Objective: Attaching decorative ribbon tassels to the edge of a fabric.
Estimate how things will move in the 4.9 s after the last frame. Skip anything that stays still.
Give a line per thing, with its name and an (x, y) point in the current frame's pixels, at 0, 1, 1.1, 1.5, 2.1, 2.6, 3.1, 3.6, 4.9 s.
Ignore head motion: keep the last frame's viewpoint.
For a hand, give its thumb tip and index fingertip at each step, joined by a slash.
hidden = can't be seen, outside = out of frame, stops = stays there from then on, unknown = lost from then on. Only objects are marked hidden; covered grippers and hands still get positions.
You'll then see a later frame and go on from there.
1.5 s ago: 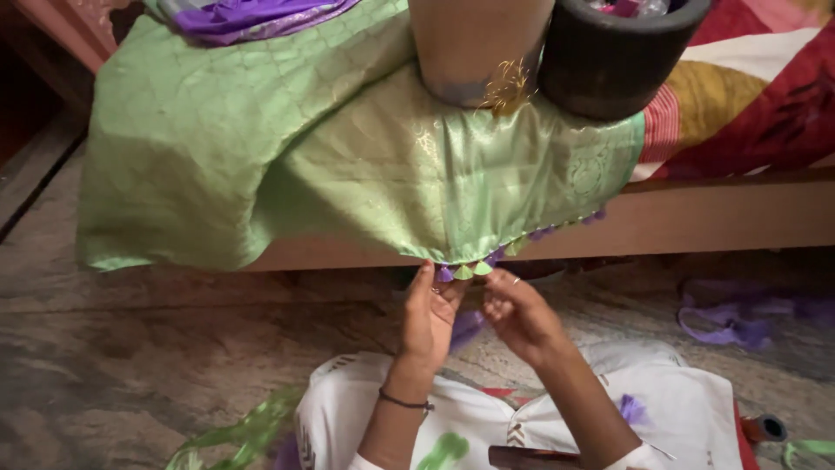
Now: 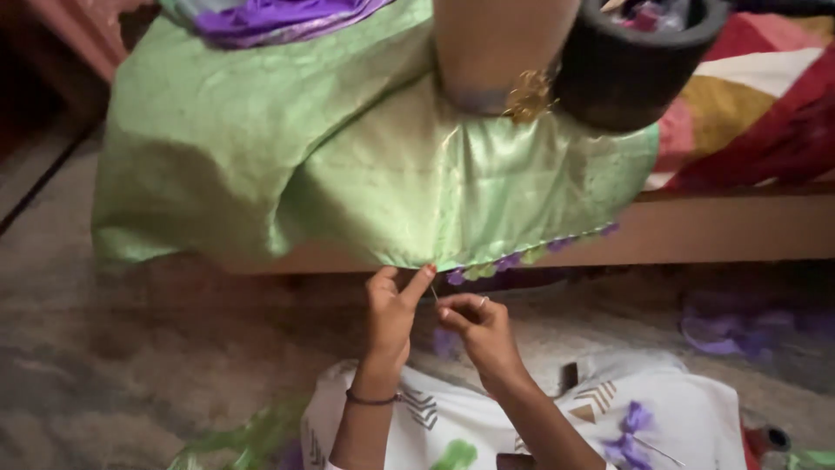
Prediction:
green silk fabric: (372, 163) (362, 161) (364, 161) (363, 158) (365, 161) (364, 162) (364, 163) (358, 158) (354, 156)
purple tassel on a needle: (445, 339) (446, 309) (445, 307) (443, 306) (434, 328) (440, 323) (439, 321) (434, 314) (451, 292)
left hand: (430, 269)/(429, 269) (433, 267)/(428, 256) (433, 268)/(428, 259) (432, 269)/(425, 255) (433, 269)/(426, 264) (432, 272)/(424, 258) (431, 272)/(426, 259) (431, 272)/(426, 260) (443, 269)/(452, 250)
right hand: (443, 312)/(439, 306) (450, 287)/(450, 286) (451, 286)/(451, 282) (447, 286)/(444, 278) (442, 299)/(441, 294) (445, 297)/(445, 292) (445, 299)/(444, 293) (456, 295)/(468, 285) (448, 234)/(450, 233)

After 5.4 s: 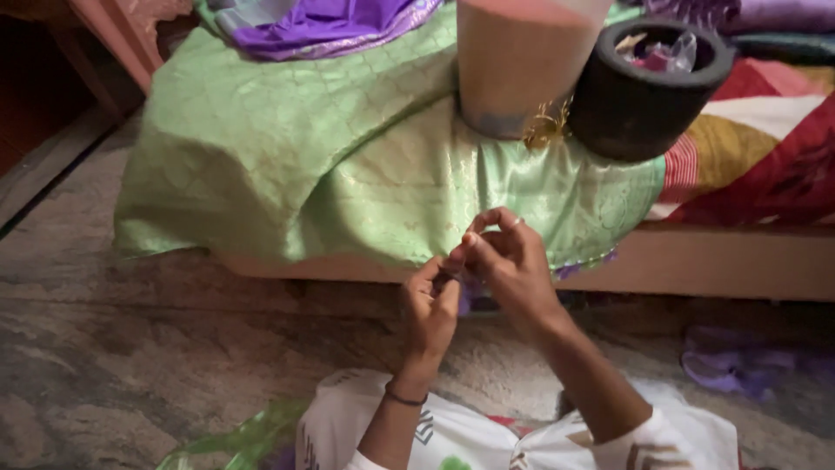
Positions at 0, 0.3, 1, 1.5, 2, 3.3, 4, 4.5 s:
green silk fabric: (385, 163) (382, 158) (384, 167) (383, 167) (377, 169) (385, 189) stops
purple tassel on a needle: (467, 294) (463, 293) (469, 267) (465, 286) (450, 296) (471, 373) (531, 394) (695, 404)
brown comb: outside outside outside outside outside (533, 443) (565, 467) (736, 448)
left hand: (455, 279)/(465, 275) (449, 270)/(467, 253) (458, 276)/(472, 273) (452, 282)/(443, 275) (446, 287)/(428, 293) (484, 363)/(466, 324) (529, 389)/(531, 382) (677, 418)/(685, 420)
right hand: (469, 235)/(469, 234) (470, 239)/(471, 232) (493, 186)/(496, 182) (526, 299)/(523, 301) (477, 338)/(463, 343) (500, 449)/(520, 449) outside/(552, 467) outside

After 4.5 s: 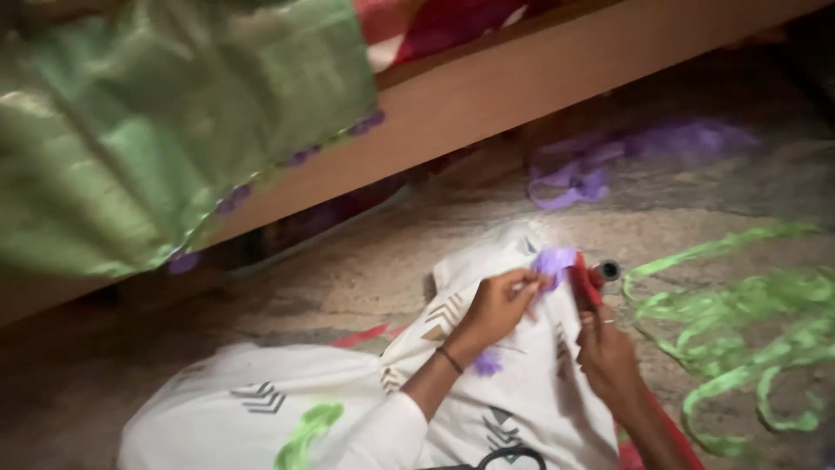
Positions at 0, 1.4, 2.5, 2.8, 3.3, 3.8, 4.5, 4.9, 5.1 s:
green silk fabric: (130, 137) (130, 137) (94, 114) (92, 108) (100, 106) (90, 97) (108, 105) (100, 99) (100, 98)
purple tassel on a needle: (552, 265) hidden (274, 285) (260, 276) (246, 277) (240, 254) (235, 266) (247, 242) (245, 233)
brown comb: (586, 298) hidden hidden hidden hidden outside stops
left hand: (537, 286)/(546, 283) (387, 282)/(397, 277) (214, 237)/(216, 231) (216, 239)/(216, 235) (220, 236)/(222, 236) (238, 231)/(244, 205) (223, 227)/(226, 183) (191, 220)/(246, 213) (195, 221)/(251, 213)
right hand: (592, 315)/(589, 323) (398, 270)/(390, 264) (268, 256)/(264, 250) (259, 254)/(255, 246) (244, 233)/(236, 225) (219, 198)/(214, 190) (193, 180)/(190, 178) (222, 110)/(214, 103) (216, 100)/(213, 89)

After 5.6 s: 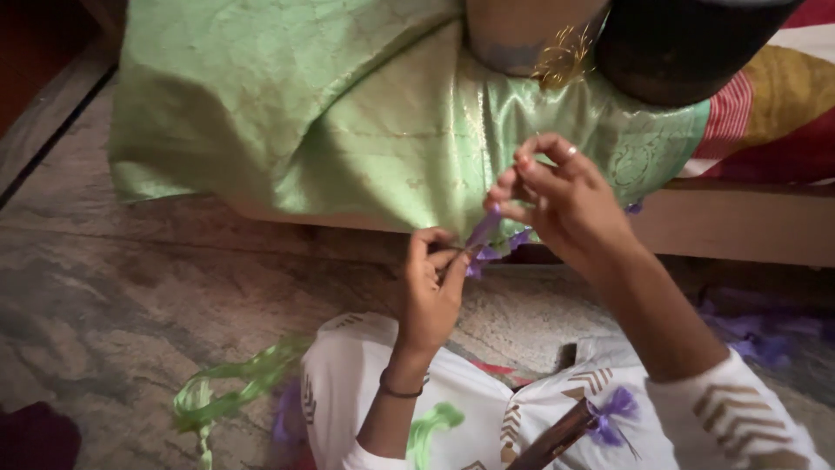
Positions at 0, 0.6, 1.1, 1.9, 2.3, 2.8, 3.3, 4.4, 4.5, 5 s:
green silk fabric: (391, 117) (389, 126) (387, 107) (387, 114) (384, 125) (387, 120) (378, 111) (377, 108) (378, 109) (390, 119)
purple tassel on a needle: (481, 235) (460, 270) (465, 255) (456, 270) (458, 268) (459, 266) (457, 265) (458, 260) (458, 259) (460, 267)
brown comb: (553, 437) (553, 437) hidden hidden (571, 364) (538, 394) (504, 406) (548, 295) (546, 306) (528, 295)
left hand: (466, 256)/(452, 236) (456, 260)/(439, 266) (437, 270)/(447, 254) (455, 252)/(465, 257) (455, 244)/(468, 250) (459, 242)/(472, 251) (454, 241)/(466, 249) (451, 234)/(461, 243) (457, 238)/(466, 244) (463, 243)/(471, 245)
right hand: (524, 162)/(521, 157) (478, 308)/(470, 313) (458, 268)/(450, 265) (538, 466)/(551, 458) (557, 372)/(562, 334) (520, 380)/(519, 339) (519, 450)/(501, 426) (543, 294)/(535, 273) (537, 288)/(531, 266) (511, 277)/(487, 267)

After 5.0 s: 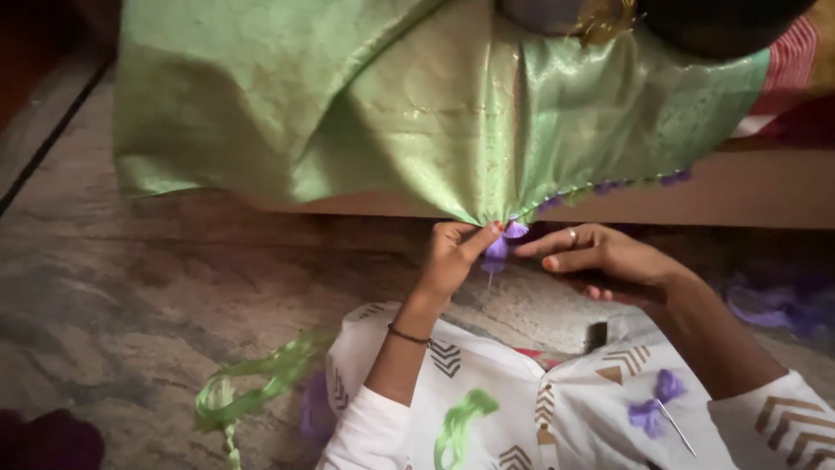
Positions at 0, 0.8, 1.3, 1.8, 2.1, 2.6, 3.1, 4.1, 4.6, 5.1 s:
green silk fabric: (417, 102) (407, 102) (402, 102) (408, 100) (408, 100) (402, 101) (405, 107) (398, 100) (403, 116) (406, 107)
purple tassel on a needle: (494, 253) (489, 255) (488, 247) (489, 247) (494, 249) (491, 261) hidden hidden (489, 261) (477, 251)
brown comb: (581, 278) (530, 409) (530, 409) (530, 409) (530, 409) (530, 409) (530, 409) (530, 409) (528, 411) (588, 282)
left hand: (497, 228)/(505, 230) (489, 259)/(491, 262) (473, 246)/(479, 245) (469, 262)/(467, 262) (404, 248)/(417, 268) (493, 236)/(502, 252) (490, 259)/(487, 253) (494, 240)/(502, 253) (486, 238)/(500, 242) (477, 224)/(482, 223)
right hand: (550, 261)/(523, 252) (495, 238)/(488, 244) (489, 255)/(476, 256) (494, 251)/(479, 253) (495, 251)/(480, 258) (496, 258)/(481, 259) (495, 246)/(487, 258) (494, 266)/(484, 268) (530, 418)/(541, 397) (559, 294)/(545, 249)

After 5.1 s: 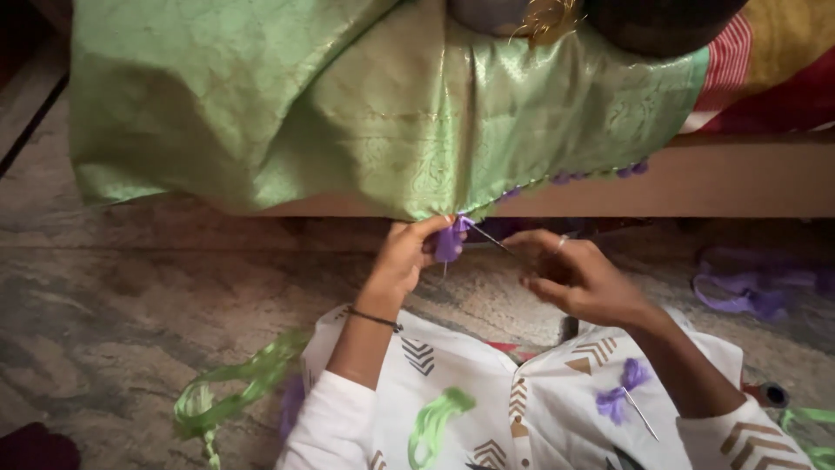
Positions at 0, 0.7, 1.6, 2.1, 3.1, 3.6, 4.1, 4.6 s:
purple tassel on a needle: (447, 244) (458, 253) (471, 262) (468, 251) (445, 250) (444, 256) (443, 261) (442, 263)
brown comb: (548, 270) (519, 343) (524, 440) stops
left hand: (445, 217)/(451, 216) (458, 228)/(468, 233) (466, 250)/(476, 253) (463, 240)/(470, 250) (447, 239)/(446, 238) stops
right hand: (525, 284)/(511, 239) (532, 349)/(505, 342) (468, 233)/(458, 239) (469, 258)/(457, 258) (540, 45)/(513, 24) (604, 73)/(600, 79) (541, 40)/(547, 56) (538, 46)/(529, 47)

